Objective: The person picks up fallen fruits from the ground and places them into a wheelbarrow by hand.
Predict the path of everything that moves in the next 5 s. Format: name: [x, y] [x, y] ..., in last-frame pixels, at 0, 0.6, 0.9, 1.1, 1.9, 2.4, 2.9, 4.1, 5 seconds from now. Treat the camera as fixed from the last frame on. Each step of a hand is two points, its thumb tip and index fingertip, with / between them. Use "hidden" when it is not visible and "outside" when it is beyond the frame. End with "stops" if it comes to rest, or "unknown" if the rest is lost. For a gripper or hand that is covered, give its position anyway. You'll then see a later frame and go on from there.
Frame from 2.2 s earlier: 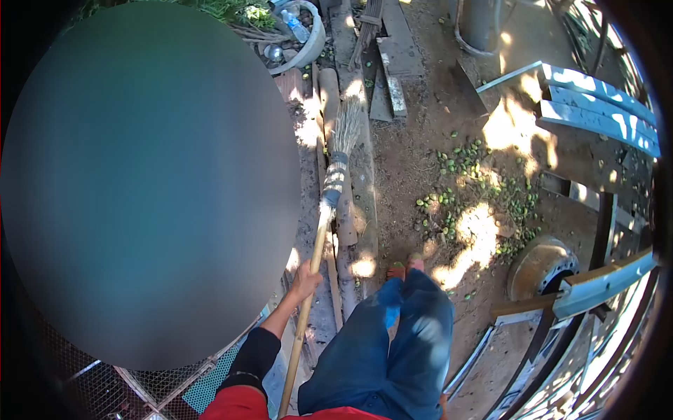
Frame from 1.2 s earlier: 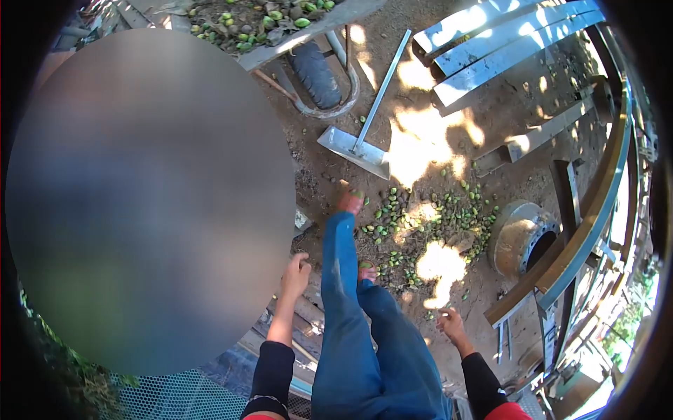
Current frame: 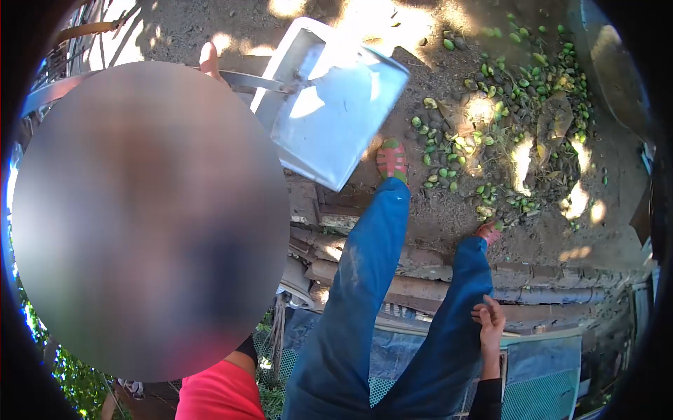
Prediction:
long-handled metal dustpan: [316, 100] [402, 103] [449, 131] [442, 129] [373, 123] [351, 119] [428, 131] [459, 135] [423, 293]
bunch of fallen fruits and dry grass: hidden hidden hidden hidden hidden [466, 139] [466, 139] [500, 154] [446, 347]
left hand: [212, 49]/[212, 70] [299, 69]/[304, 77] [420, 158]/[417, 151] [416, 179]/[404, 164] [365, 157]/[363, 158] [335, 140]/[333, 142] [425, 152]/[424, 150] [475, 179]/[478, 172] [385, 366]/[391, 345]
right hand: [484, 308]/[485, 297] [519, 299]/[521, 290] [528, 284]/[530, 275] [534, 286]/[537, 278] [510, 301]/[512, 292] [499, 318]/[501, 310] [511, 299]/[513, 293] [520, 168]/[532, 156] [456, 389]/[499, 388]

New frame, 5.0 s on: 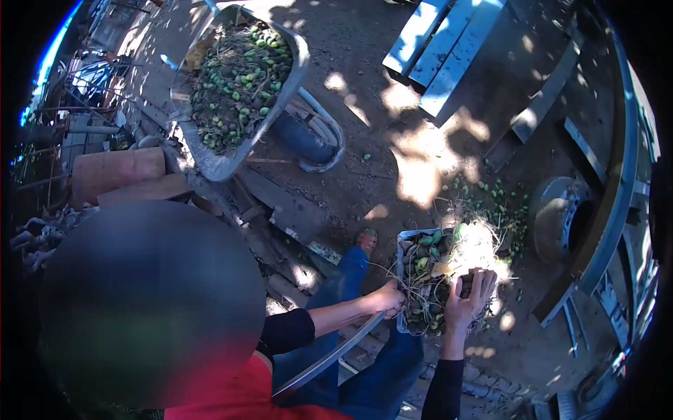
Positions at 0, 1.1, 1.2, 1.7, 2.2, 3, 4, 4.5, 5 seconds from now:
long-handled metal dustpan: [412, 281] [132, 80] [138, 63] [109, 60] [331, 109] [462, 222] [458, 217] [401, 144] [436, 192]
bunch of fallen fruits and dry grass: [447, 273] [139, 69] [151, 62] [151, 57] hidden hidden hidden hidden hidden
left hand: [402, 299]/[406, 288] [130, 100]/[129, 103] [135, 82]/[131, 85] [108, 81]/[101, 82] [262, 162]/[259, 151] [456, 204]/[456, 203] [452, 208]/[447, 206] [392, 136]/[395, 134] [429, 189]/[428, 186]
right hand: [458, 280]/[477, 266] [150, 63]/[153, 42] [166, 59]/[175, 43] [398, 86]/[396, 75] [439, 403]/[449, 393] [514, 268]/[521, 265] stops

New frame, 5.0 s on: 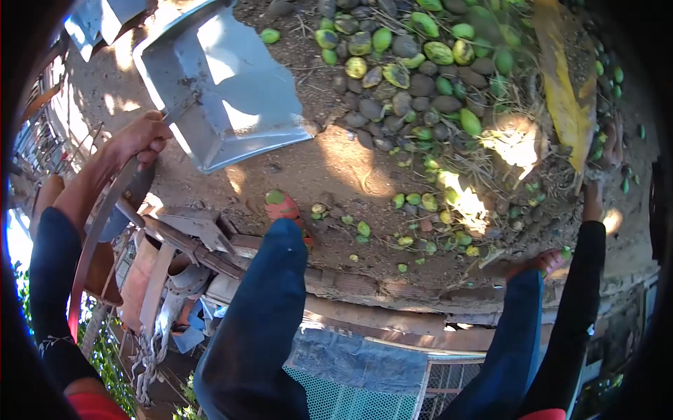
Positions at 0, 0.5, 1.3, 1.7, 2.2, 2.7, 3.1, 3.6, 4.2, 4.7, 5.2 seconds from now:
long-handled metal dustpan: [216, 94] [390, 123] [275, 260] [144, 390] [76, 356] [49, 287] [50, 298] [70, 359] hidden hidden hidden
bunch of fallen fruits and twigs: [442, 84] [484, 106] [390, 205] [122, 386] [62, 343] [48, 279] [49, 293] hidden hidden hidden hidden
large yellow leaf: [565, 84] [580, 76] [601, 53] stops
left hand: [170, 132]/[166, 130] [375, 153]/[364, 146] [302, 302]/[290, 299] [164, 405]/[165, 405] [80, 362]/[84, 366] [57, 296]/[60, 295] [59, 305]/[61, 309] [90, 378]/[88, 372] unknown
right hand: [605, 124]/[609, 114] [613, 109]/[610, 90] [383, 211]/[424, 132] unknown

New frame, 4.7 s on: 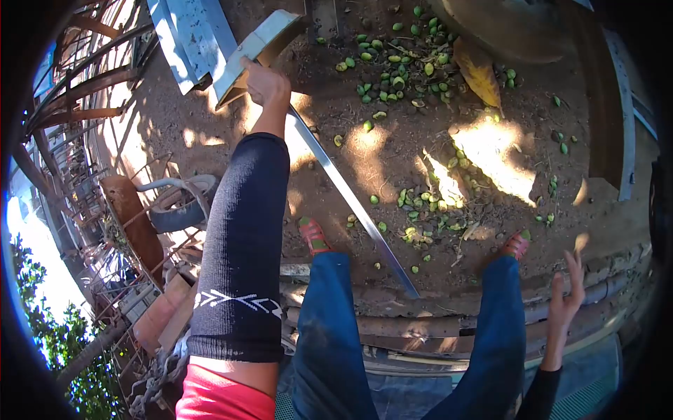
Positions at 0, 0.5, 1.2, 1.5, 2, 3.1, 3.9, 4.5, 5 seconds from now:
long-handled metal dustpan: [256, 60] [296, 54] [423, 64] [445, 15] [478, 110] [502, 102] [515, 185] [595, 209] [554, 240]
left hand: [271, 70]/[243, 62] [317, 60]/[288, 52] [383, 91]/[355, 73] [380, 18]/[363, 6] [465, 136]/[447, 110] [501, 157]/[504, 116] [523, 241]/[540, 215] [574, 207]/[590, 198] [525, 257]/[553, 248]
right hand: [561, 273]/[567, 254] [460, 285]/[480, 251] [495, 323]/[498, 327] [542, 234]/[537, 245] [526, 356]/[519, 365] [392, 330]/[385, 337] [363, 348]/[356, 359] [378, 318]/[367, 326] [499, 333]/[524, 321]

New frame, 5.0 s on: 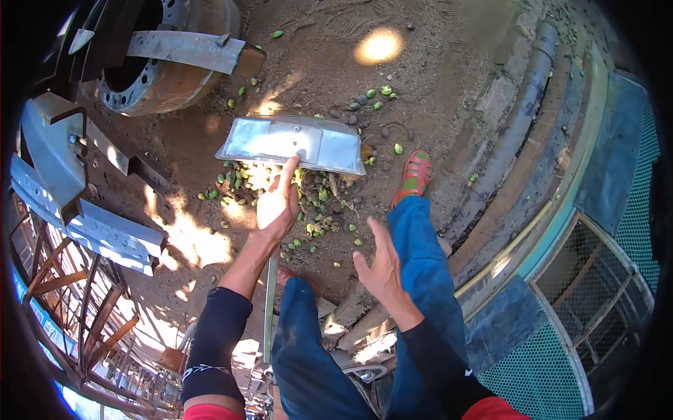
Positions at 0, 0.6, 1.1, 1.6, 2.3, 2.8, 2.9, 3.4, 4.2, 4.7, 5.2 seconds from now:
long-handled metal dustpan: [294, 146] [479, 92] [497, 45] [433, 76] [388, 101] [381, 102] [380, 98] [386, 100] [388, 112] [391, 120] [385, 126]
bunch of green and brown fruits with leaves: hidden [306, 154] [306, 154] [306, 154] [285, 157] [353, 125] [356, 118] [325, 160] [371, 140] stops
large yellow leaf: [337, 154] [337, 154] [337, 154] [337, 154] [337, 154] [382, 139] [387, 137] [394, 137] [403, 156] [407, 163] [405, 177]
left hand: [290, 187]/[293, 155] [496, 197]/[503, 162] unknown
right hand: [359, 254]/[373, 220] [495, 100]/[507, 85] [455, 69]/[458, 62] unknown

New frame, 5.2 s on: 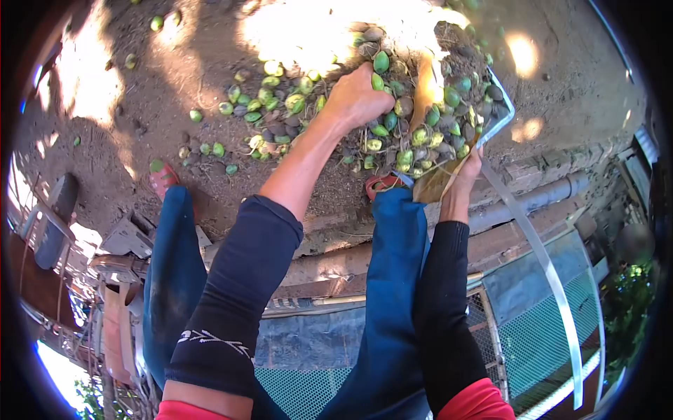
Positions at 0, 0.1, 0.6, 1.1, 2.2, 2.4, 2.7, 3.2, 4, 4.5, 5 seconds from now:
long-handled metal dustpan: [482, 126] [480, 139] [64, 328] hidden hidden hidden hidden [400, 302] [233, 308] [208, 225] [259, 211]
bunch of green and brown fruits with leaves: [426, 110] [423, 111] [119, 205] hidden hidden hidden hidden hidden hidden hidden hidden
large yellow leaf: [436, 183] [426, 207] [233, 370] hidden hidden hidden hidden hidden hidden hidden hidden
left hand: [384, 105]/[373, 84] [342, 124]/[334, 93] [64, 347]/[56, 315] unknown
right hand: [473, 141]/[468, 127] [469, 157]/[465, 140] [101, 388]/[84, 321] unknown

